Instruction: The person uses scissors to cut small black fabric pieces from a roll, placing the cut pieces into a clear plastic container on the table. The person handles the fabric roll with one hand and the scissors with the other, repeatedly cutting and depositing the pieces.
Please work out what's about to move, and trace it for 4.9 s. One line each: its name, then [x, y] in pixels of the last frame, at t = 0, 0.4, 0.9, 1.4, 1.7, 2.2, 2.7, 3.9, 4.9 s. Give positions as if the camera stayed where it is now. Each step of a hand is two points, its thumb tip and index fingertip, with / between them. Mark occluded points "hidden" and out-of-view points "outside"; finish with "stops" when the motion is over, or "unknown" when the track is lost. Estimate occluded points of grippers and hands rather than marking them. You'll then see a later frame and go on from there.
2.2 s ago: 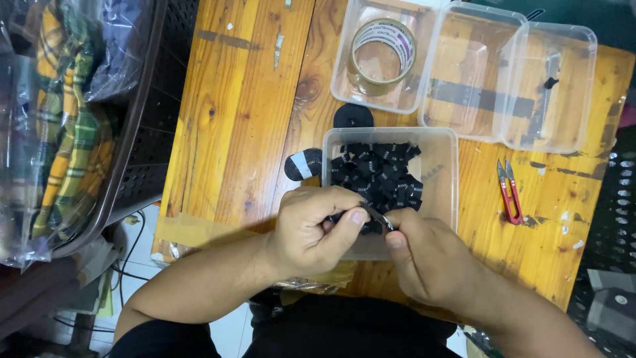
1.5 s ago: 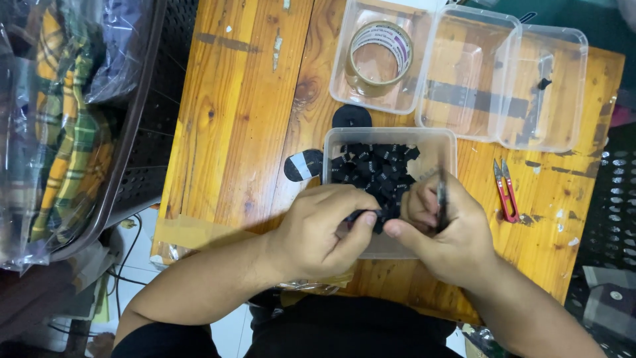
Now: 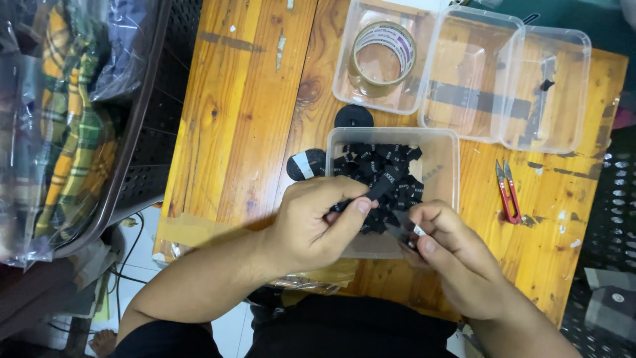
black thread snips: [409, 231] [406, 223] [401, 232] [392, 229] [390, 228] stops
black fabric label strip: [378, 191] [372, 199] [378, 204] [377, 211] [375, 212] [373, 212] [366, 213] [360, 215] [358, 214]
left hand: [365, 200]/[370, 208] [366, 205]/[365, 217] [372, 208]/[370, 228] [372, 215]/[372, 229] [373, 217]/[378, 230] [373, 217]/[376, 229] [370, 216]/[370, 230] [366, 215]/[361, 233] [369, 214]/[367, 230]
right hand: [424, 237]/[408, 230] [418, 241]/[391, 221] [413, 232]/[378, 247] [402, 238]/[386, 261] [402, 240]/[383, 259] [399, 238]/[383, 262] stops

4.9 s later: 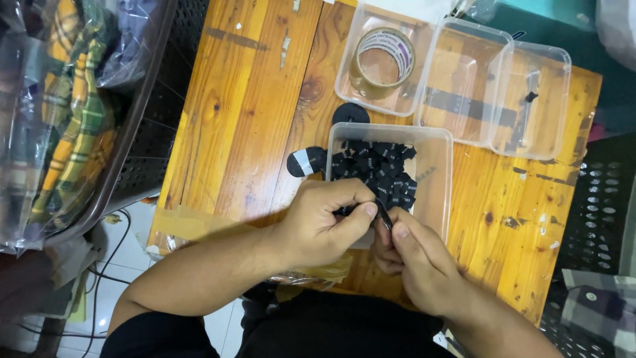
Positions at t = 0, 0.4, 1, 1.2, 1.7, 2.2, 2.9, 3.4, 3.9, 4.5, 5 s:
black thread snips: [386, 219] [386, 219] [385, 218] [395, 223] [429, 199] [426, 205] [423, 206] [401, 214] [401, 215] [398, 216] [396, 211]
black fabric label strip: [362, 205] [360, 204] [361, 204] [357, 204] [380, 210] [375, 215] [378, 212] [360, 193] [361, 197] stops
left hand: [372, 204]/[369, 221] [374, 203]/[373, 221] [374, 204]/[371, 220] [368, 203]/[369, 219] [369, 205]/[368, 217] [368, 201]/[368, 225] [376, 212]/[387, 218] [370, 190]/[373, 197] [373, 195]/[378, 197] stops
right hand: [397, 226]/[384, 252] [396, 228]/[382, 252] [394, 226]/[385, 251] [405, 221]/[385, 244] [403, 220]/[397, 214] [388, 213]/[386, 203] [392, 212]/[390, 196] [418, 215]/[400, 244] [415, 218]/[399, 247] [412, 216]/[397, 247] [406, 217]/[394, 245]

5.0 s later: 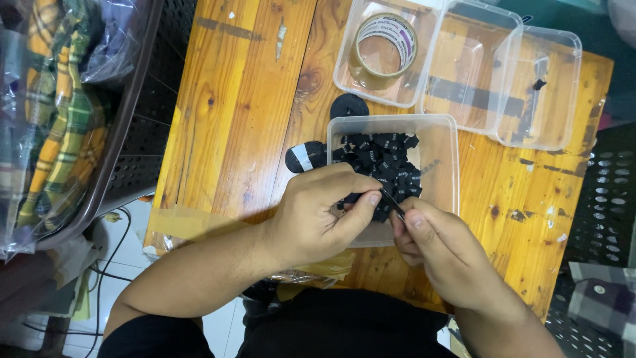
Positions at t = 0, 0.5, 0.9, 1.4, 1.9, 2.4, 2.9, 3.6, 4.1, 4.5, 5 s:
black thread snips: [399, 209] [395, 208] [439, 202] [422, 201] [422, 198] [425, 208] [464, 217] [488, 194] [478, 201] [433, 221] [416, 208]
black fabric label strip: [358, 197] [356, 197] [364, 206] [372, 206] [379, 205] [386, 205] [387, 198] [409, 173] [370, 167] [378, 198] [374, 197]
left hand: [374, 192]/[380, 193] [372, 191]/[382, 194] [385, 204]/[382, 206] [397, 219]/[389, 213] [388, 214]/[393, 204] [389, 210]/[388, 185] [369, 208]/[396, 158] [352, 165]/[372, 156] [382, 183]/[373, 180] [380, 189]/[392, 175] [387, 187]/[388, 161]
right hand: [410, 215]/[397, 244] [406, 214]/[396, 241] [415, 222]/[409, 217] [396, 215]/[396, 216] [384, 217]/[394, 211] [377, 215]/[395, 208] [418, 222]/[421, 214] [440, 184]/[460, 173] [420, 199]/[432, 203] [383, 213]/[393, 203] [380, 211]/[390, 199]

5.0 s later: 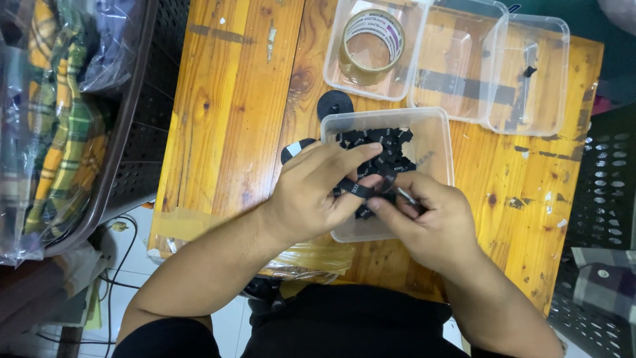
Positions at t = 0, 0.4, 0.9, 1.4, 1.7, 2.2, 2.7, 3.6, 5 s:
black thread snips: [408, 199] [432, 198] [429, 198] [442, 196] [441, 202] [427, 184] [393, 202] [385, 204] [380, 206]
black fabric label strip: [366, 189] [376, 185] [380, 189] [400, 178] [389, 187] [382, 180] [369, 174] [367, 184] [356, 189]
left hand: [377, 178]/[375, 152] [377, 195]/[382, 178] [365, 192]/[389, 167] [378, 212]/[393, 160] [377, 200]/[378, 175] [368, 182]/[383, 186] [361, 179]/[370, 179] [361, 186]/[359, 201] [360, 187]/[353, 206]
right hand: [374, 203]/[383, 192] [399, 186]/[399, 188] [393, 200]/[388, 191] [395, 195]/[397, 190] [394, 200]/[396, 189] [420, 195]/[392, 187] [407, 211]/[383, 225] [395, 213]/[383, 231] [390, 213]/[381, 234]

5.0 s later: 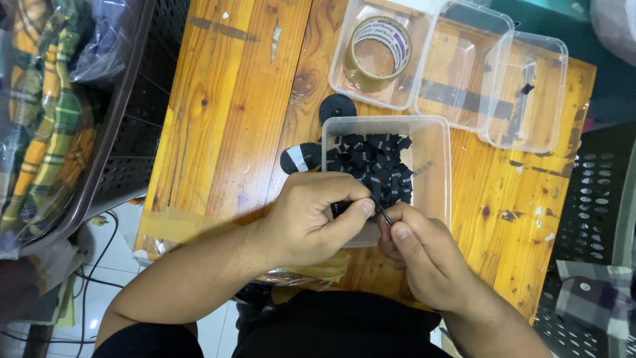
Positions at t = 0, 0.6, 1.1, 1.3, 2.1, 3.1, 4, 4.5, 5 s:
black thread snips: [386, 217] [386, 220] [384, 217] [383, 217] [425, 211] [397, 224] [386, 218] [382, 215] [407, 217]
black fabric label strip: [366, 201] [362, 203] [361, 202] [359, 203] [363, 214] [368, 188] [367, 196] [354, 200] [347, 202]
left hand: [369, 199]/[361, 218] [369, 202]/[366, 222] [372, 203]/[367, 220] [370, 202]/[364, 222] [386, 219]/[385, 220] [362, 190]/[366, 197] [367, 201]/[368, 212] [365, 199]/[365, 215] [359, 202]/[372, 205]
right hand: [396, 226]/[384, 245] [401, 228]/[389, 252] [398, 227]/[385, 251] [398, 228]/[388, 251] [390, 223]/[393, 215] [408, 225]/[394, 254] [396, 226]/[383, 249] [392, 227]/[382, 251] [417, 226]/[394, 247]

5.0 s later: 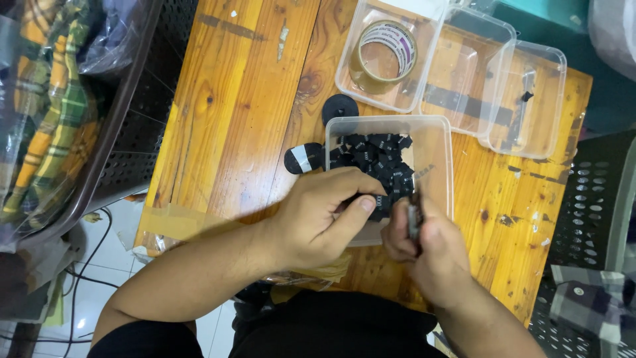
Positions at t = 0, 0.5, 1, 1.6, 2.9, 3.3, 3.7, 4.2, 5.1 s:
black thread snips: [414, 216] [434, 204] [468, 196] [402, 223] [390, 215] [388, 212] [394, 222] [391, 220] [387, 216]
black fabric label strip: [356, 199] [385, 210] [394, 206] [376, 189] [374, 197] [368, 198] [369, 198] [366, 197] [359, 200]
left hand: [368, 199]/[380, 203] [380, 215]/[390, 193] [386, 209]/[381, 220] [371, 193]/[373, 204] [375, 201]/[379, 216] [375, 201]/[376, 218] [376, 200]/[382, 219] [374, 199]/[379, 212] [372, 200]/[370, 218]
right hand: [426, 224]/[400, 245] [400, 214]/[394, 214] [431, 206]/[425, 207] [415, 223]/[393, 249] [404, 223]/[383, 244] [399, 223]/[384, 246] [409, 224]/[384, 244] [405, 224]/[382, 245] [399, 224]/[383, 250]

